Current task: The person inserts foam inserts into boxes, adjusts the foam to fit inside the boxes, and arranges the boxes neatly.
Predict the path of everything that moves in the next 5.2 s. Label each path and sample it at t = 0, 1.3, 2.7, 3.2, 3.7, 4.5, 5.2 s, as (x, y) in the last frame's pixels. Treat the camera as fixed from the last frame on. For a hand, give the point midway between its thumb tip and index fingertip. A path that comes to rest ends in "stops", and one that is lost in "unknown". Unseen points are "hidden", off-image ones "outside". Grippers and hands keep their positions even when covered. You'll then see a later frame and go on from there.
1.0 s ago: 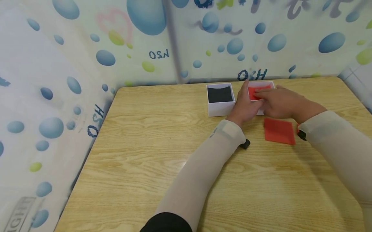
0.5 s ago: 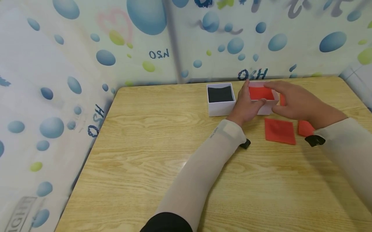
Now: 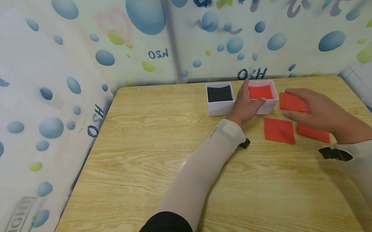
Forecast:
red foam insert: (280, 130) (280, 130) (279, 130) (279, 130) (279, 129) (278, 124) (295, 113)
right hand: (282, 103) (288, 127) (285, 133) (286, 133) (286, 131) (286, 121) (304, 111)

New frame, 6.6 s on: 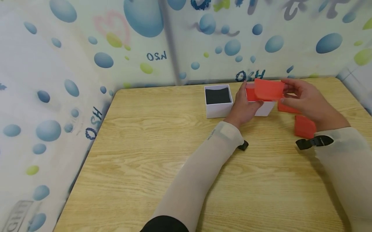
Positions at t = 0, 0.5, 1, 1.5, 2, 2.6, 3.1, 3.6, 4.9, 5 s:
red foam insert: (269, 90) (261, 91) (260, 91) (260, 91) (260, 92) (259, 92) stops
right hand: (278, 89) (269, 86) (265, 85) (263, 89) (261, 97) (260, 104) (258, 105) (256, 104) (266, 95) (273, 95)

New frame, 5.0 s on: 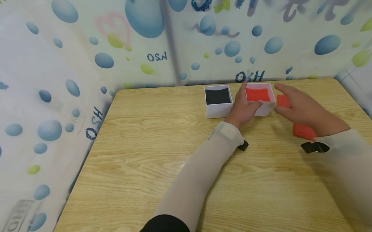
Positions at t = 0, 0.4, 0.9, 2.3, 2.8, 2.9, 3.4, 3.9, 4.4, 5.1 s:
red foam insert: (305, 131) (305, 131) (305, 131) (312, 127) (310, 117) (309, 114) (296, 103) (281, 95) (265, 90) (260, 91)
right hand: (272, 96) (294, 102) (311, 117) (317, 128) (315, 116) (314, 112) (300, 100) (286, 94) (270, 88) (262, 86)

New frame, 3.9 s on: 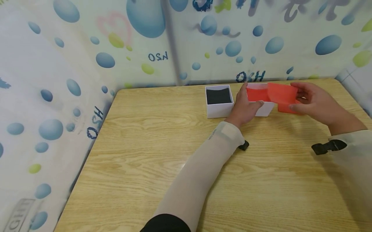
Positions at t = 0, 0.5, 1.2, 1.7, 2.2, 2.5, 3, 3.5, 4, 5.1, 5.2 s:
red foam insert: (282, 93) (267, 89) (260, 91) stops
right hand: (287, 94) (271, 88) (263, 86) (263, 87) (263, 91) (260, 97) (258, 103) (257, 105) (258, 104) (254, 108) (254, 108)

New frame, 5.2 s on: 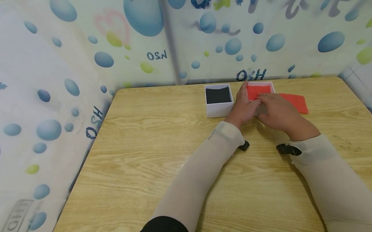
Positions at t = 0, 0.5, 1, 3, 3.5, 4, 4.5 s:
red foam insert: (295, 102) (295, 102) (295, 102) (292, 103) (293, 106) (289, 103) (288, 106)
right hand: (254, 107) (255, 107) (282, 82) (298, 98) (295, 101) (297, 104) (295, 108)

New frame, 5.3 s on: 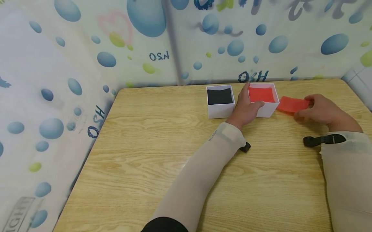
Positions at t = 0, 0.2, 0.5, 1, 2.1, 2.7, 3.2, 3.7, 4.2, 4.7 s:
red foam insert: (294, 105) (296, 99) (302, 86) (284, 82) (264, 90) stops
right hand: (299, 105) (303, 98) (307, 87) (288, 83) (271, 88) (267, 89) (256, 101) (256, 101) (255, 104) (256, 105)

